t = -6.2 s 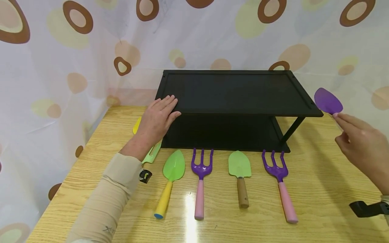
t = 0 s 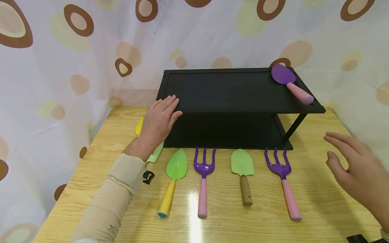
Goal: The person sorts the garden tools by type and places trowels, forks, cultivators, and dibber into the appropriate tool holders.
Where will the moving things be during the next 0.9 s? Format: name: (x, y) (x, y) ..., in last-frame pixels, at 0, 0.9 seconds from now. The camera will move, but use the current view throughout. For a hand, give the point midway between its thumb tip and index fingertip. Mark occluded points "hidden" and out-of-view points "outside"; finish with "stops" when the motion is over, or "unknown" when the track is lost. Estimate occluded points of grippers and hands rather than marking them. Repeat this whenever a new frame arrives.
right hand: (325, 142) (305, 169)

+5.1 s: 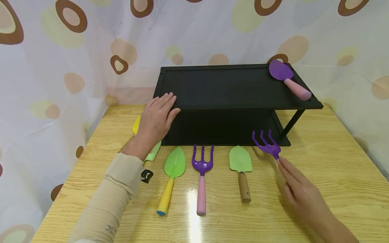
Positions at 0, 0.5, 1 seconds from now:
purple cultivator with bent prongs and pink handle: (278, 160) (278, 149) (279, 140)
right hand: (284, 170) (282, 158) (281, 149)

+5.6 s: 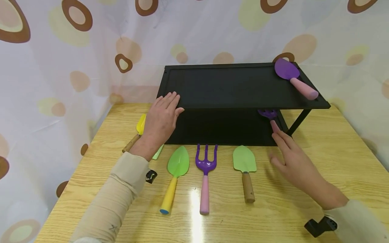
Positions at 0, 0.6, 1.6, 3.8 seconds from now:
right hand: (272, 141) (263, 161) (243, 185) (251, 181)

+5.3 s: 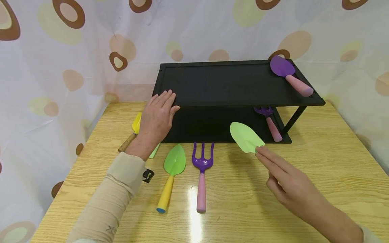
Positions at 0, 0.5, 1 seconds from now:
light green trowel with wooden handle: (257, 149) (264, 141) (266, 126)
right hand: (265, 162) (273, 156) (275, 141)

